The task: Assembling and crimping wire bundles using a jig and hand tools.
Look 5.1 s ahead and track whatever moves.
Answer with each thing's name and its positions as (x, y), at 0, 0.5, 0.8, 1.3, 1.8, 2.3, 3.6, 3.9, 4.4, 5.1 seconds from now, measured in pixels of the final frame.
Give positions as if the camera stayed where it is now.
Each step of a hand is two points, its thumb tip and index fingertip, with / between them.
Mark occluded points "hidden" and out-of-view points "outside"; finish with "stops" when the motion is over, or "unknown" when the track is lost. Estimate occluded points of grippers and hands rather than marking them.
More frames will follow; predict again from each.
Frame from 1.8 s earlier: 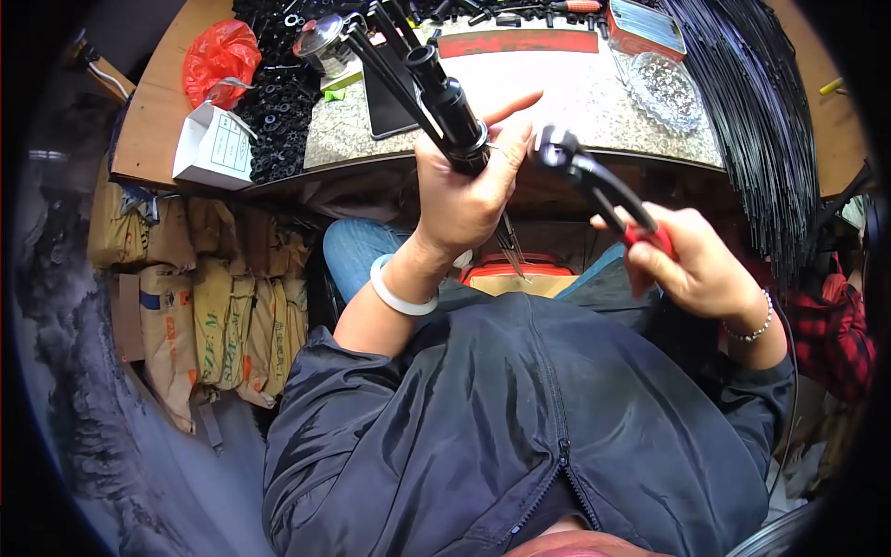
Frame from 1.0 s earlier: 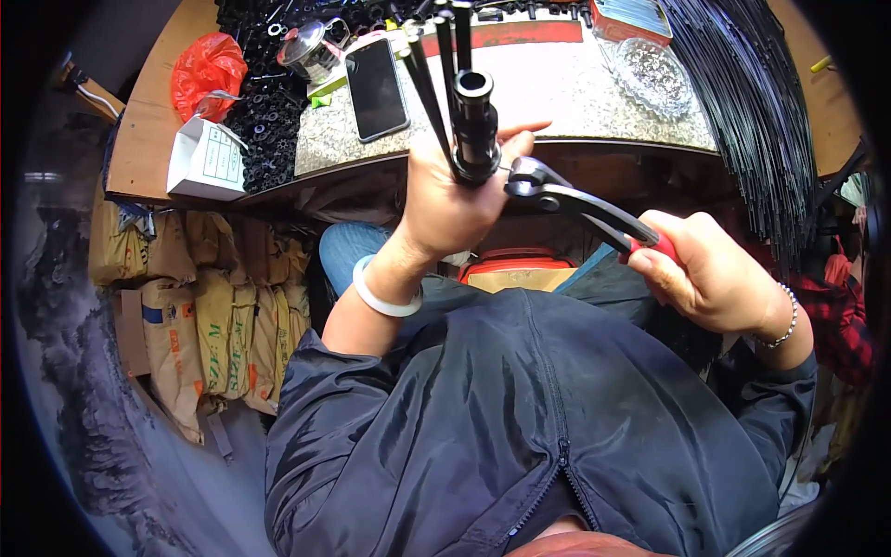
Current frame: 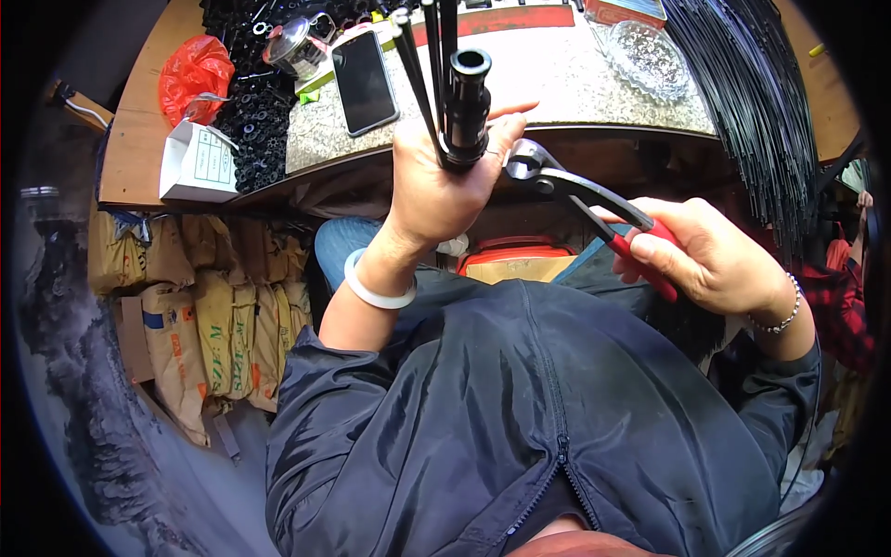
red-handled pincers: (610, 217) (612, 204) (612, 205) (607, 199) (606, 200) (610, 203) (543, 84) (563, 84) stops
black umbrella rib assembly with tubular runner: (462, 128) (477, 132) (476, 131) (486, 133) (466, 120) (494, 140) (338, 164) (492, 227) (567, 167) (556, 225)
left hand: (511, 120)/(525, 102) (525, 131)/(534, 110) (529, 130)/(538, 108) (497, 150)/(525, 113) (517, 118)/(529, 106) (535, 133)/(537, 122) (382, 115)/(383, 89) (270, 211)/(317, 222) (571, 142)/(560, 67) (304, 151)/(295, 144)
right hand: (630, 245)/(612, 238) (637, 238)/(615, 225) (636, 237)/(616, 224) (626, 229)/(621, 233) (629, 229)/(599, 209) (627, 228)/(637, 233) (536, 142)/(540, 117) (604, 316)/(576, 185) (512, 211)/(521, 216) (703, 153)/(643, 119)

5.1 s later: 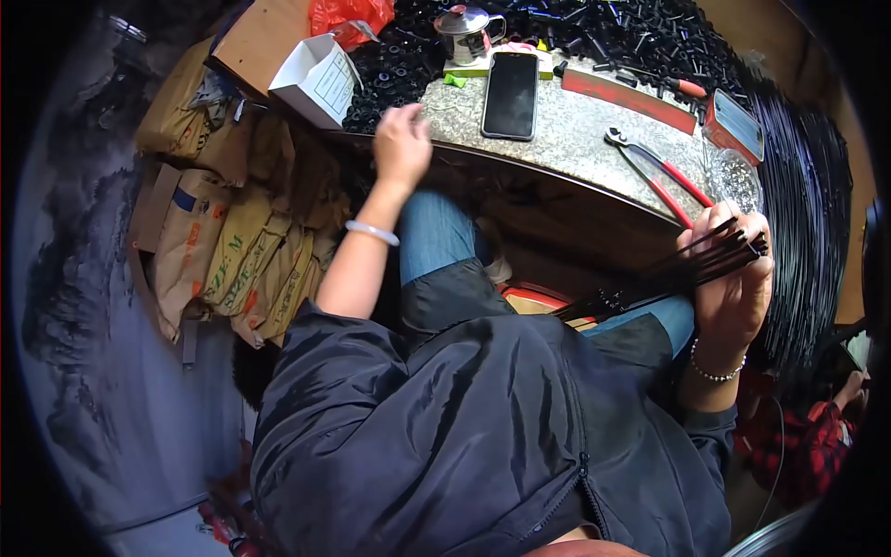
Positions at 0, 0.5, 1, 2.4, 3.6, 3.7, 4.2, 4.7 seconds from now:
black umbrella rib assembly with tubular runner: (654, 283) (676, 262) (676, 240) (682, 258) (688, 281) (686, 279) (681, 270) (676, 273)
round black plastic notch cap: hidden (403, 88) (626, 56) (714, 184) (722, 188) (716, 188) (706, 183) (703, 189)
left hand: (432, 123)/(426, 112) (416, 95)/(407, 91) (602, 55)/(613, 35) (705, 201)/(729, 169) (711, 217)/(742, 165) (708, 212)/(734, 177) (702, 218)/(724, 173) (703, 222)/(722, 182)
right hand: (766, 272)/(735, 236) (692, 234)/(712, 226) (674, 229)/(676, 222) (689, 231)/(677, 220) (685, 223)/(687, 227) (682, 225)/(682, 224) (687, 243)/(688, 229) (682, 237)/(691, 229)

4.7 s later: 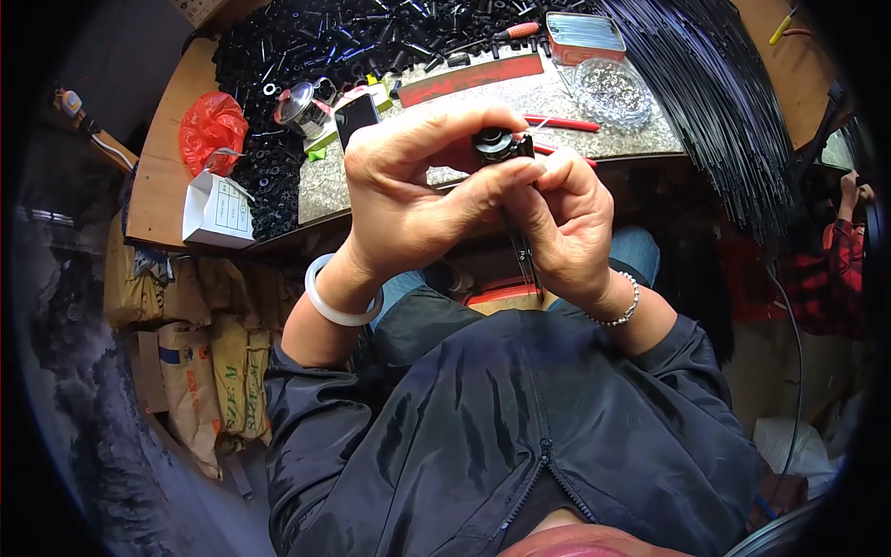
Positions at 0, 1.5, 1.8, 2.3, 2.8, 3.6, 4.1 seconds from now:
red-handled pincers: (543, 132) (543, 132) (543, 132) (543, 132) (543, 132) (543, 132) (523, 131)
black umbrella rib assembly with tubular runner: (518, 237) (509, 224) (504, 164) (491, 156) (491, 163) (449, 191) (417, 213)
round black plastic notch cap: (493, 142) (482, 116) (483, 115) (478, 114) (481, 126) (441, 166) (387, 182)
left hand: (512, 172)/(511, 119) (500, 140)/(503, 90) (501, 140)/(502, 62) (500, 130)/(485, 47) (505, 143)/(503, 68) (486, 131)/(511, 128) (426, 146)/(449, 137)
right hand: (510, 197)/(517, 182) (504, 182)/(507, 144) (499, 184)/(470, 205) (480, 178)/(485, 165) (487, 186)/(485, 169) (504, 205)/(516, 127) (536, 147)/(546, 128)

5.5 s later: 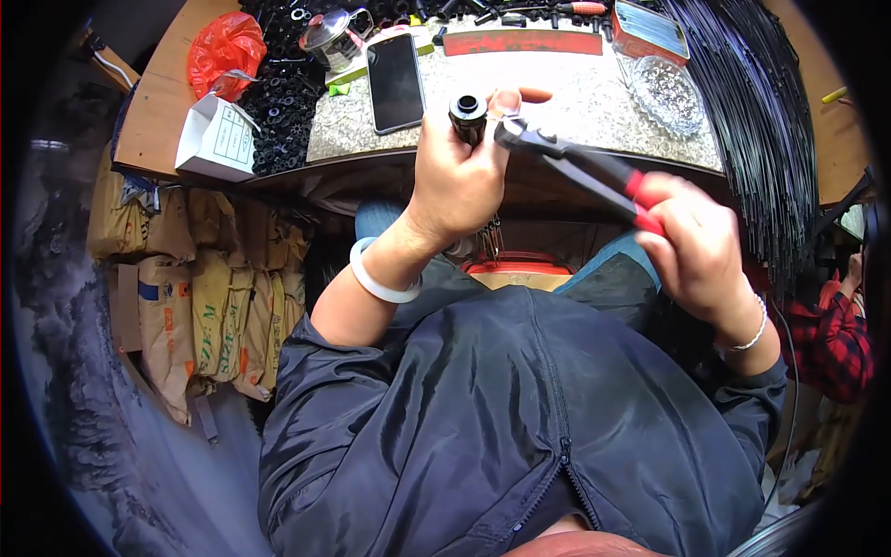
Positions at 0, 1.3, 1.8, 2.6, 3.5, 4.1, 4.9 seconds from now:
red-handled pincers: (601, 175) (590, 251) (599, 223) (659, 106) (685, 86) (577, 281) (571, 76)
black umbrella rib assembly with tubular runner: (479, 174) (502, 193) (504, 191) (501, 176) (536, 181) (538, 191) (511, 176)
round black plastic notch cap: (468, 109) (497, 144) (499, 144) (478, 140) (533, 146) (537, 159) (499, 135)
left hand: (515, 91)/(542, 102) (556, 131)/(575, 137) (558, 130)/(575, 128) (542, 121)/(567, 116) (585, 135)/(603, 133) (592, 163)/(604, 126) (553, 124)/(576, 107)
right hand: (638, 238)/(656, 229) (619, 317)/(594, 276) (622, 259)/(595, 201) (675, 125)/(676, 117) (684, 98)/(686, 90) (567, 193)/(581, 172) (581, 152)/(578, 97)

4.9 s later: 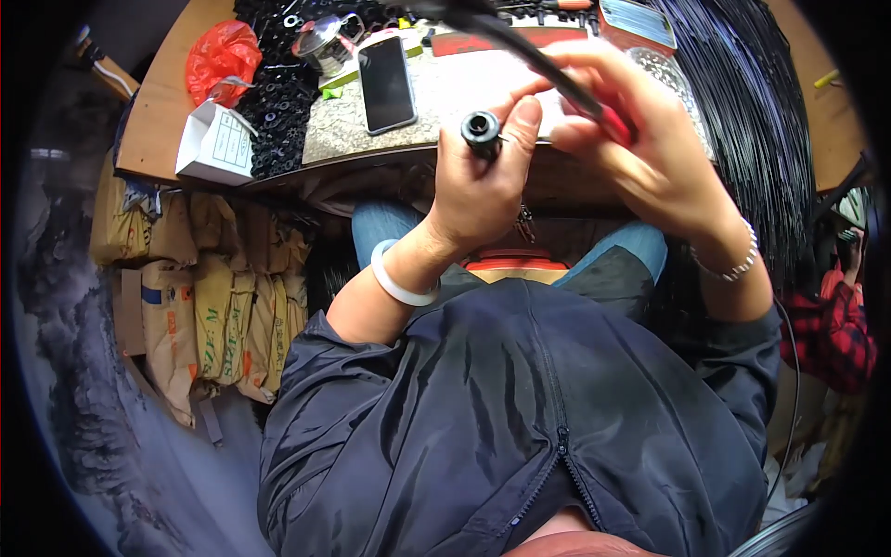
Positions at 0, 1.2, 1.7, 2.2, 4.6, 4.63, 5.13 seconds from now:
red-handled pincers: (546, 67) (598, 163) (606, 112) (625, 116) (632, 122) stops
black umbrella rib assembly with tubular runner: (493, 167) (475, 152) (470, 174) (562, 121) hidden hidden hidden
round black plastic notch cap: (480, 128) (466, 114) (421, 59) outside hidden hidden hidden
bunch of loose black umbrella ribs: hidden hidden hidden hidden (743, 72) (742, 67) (774, 65)
left hand: (531, 115)/(555, 97) (514, 88)/(547, 99) (496, 54)/(524, 47) (529, 217)/(523, 202) (435, 252)/(425, 265) (434, 253)/(425, 264) (476, 230)/(468, 234)
right hand: (557, 139)/(553, 86) (622, 199)/(617, 190) (632, 152)/(624, 126) (621, 145)/(627, 119) (741, 76)/(745, 81) (741, 72)/(747, 81) (769, 51)/(774, 72)

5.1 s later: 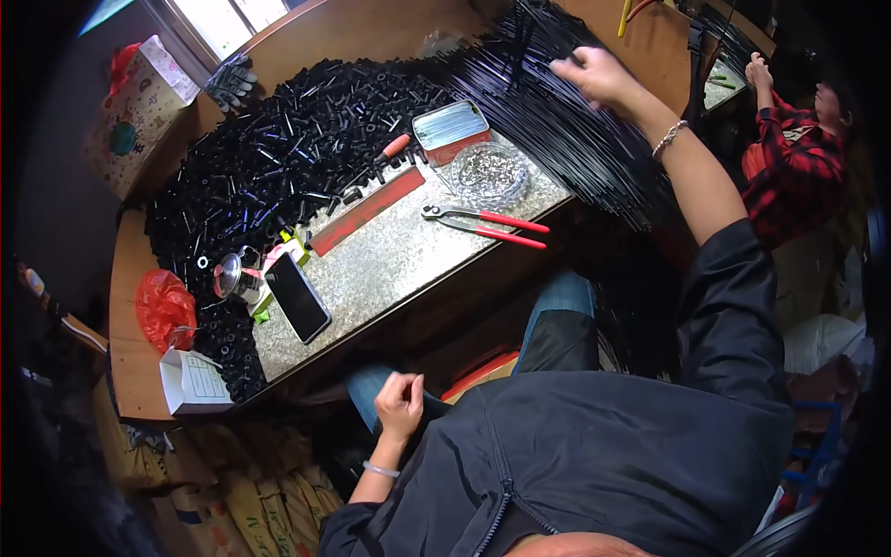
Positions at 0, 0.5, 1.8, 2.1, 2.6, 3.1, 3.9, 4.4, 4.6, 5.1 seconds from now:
bunch of loose black umbrella ribs: (564, 70) (387, 136) (337, 265) (347, 256) (314, 239) (358, 222) (401, 269) (416, 288) (424, 294) (422, 297)
single black umbrella rib: hidden hidden (576, 112) (612, 99) (353, 217) hidden hidden hidden hidden hidden
left hand: (419, 376)/(415, 382) (400, 160)/(317, 109) (306, 228)/(305, 185) (316, 210)/(316, 173) (312, 214)/(325, 187) (387, 247)/(396, 221) (425, 285)/(430, 249) (428, 307)/(458, 275) stops
right hand: (552, 63)/(569, 76) (450, 207)/(423, 192) (576, 115)/(585, 120) (626, 101)/(630, 106) (569, 256)/(561, 258) (489, 288)/(488, 318) (455, 302)/(458, 303) (454, 164)/(456, 157) (448, 126)/(452, 120) (420, 119)/(421, 116)

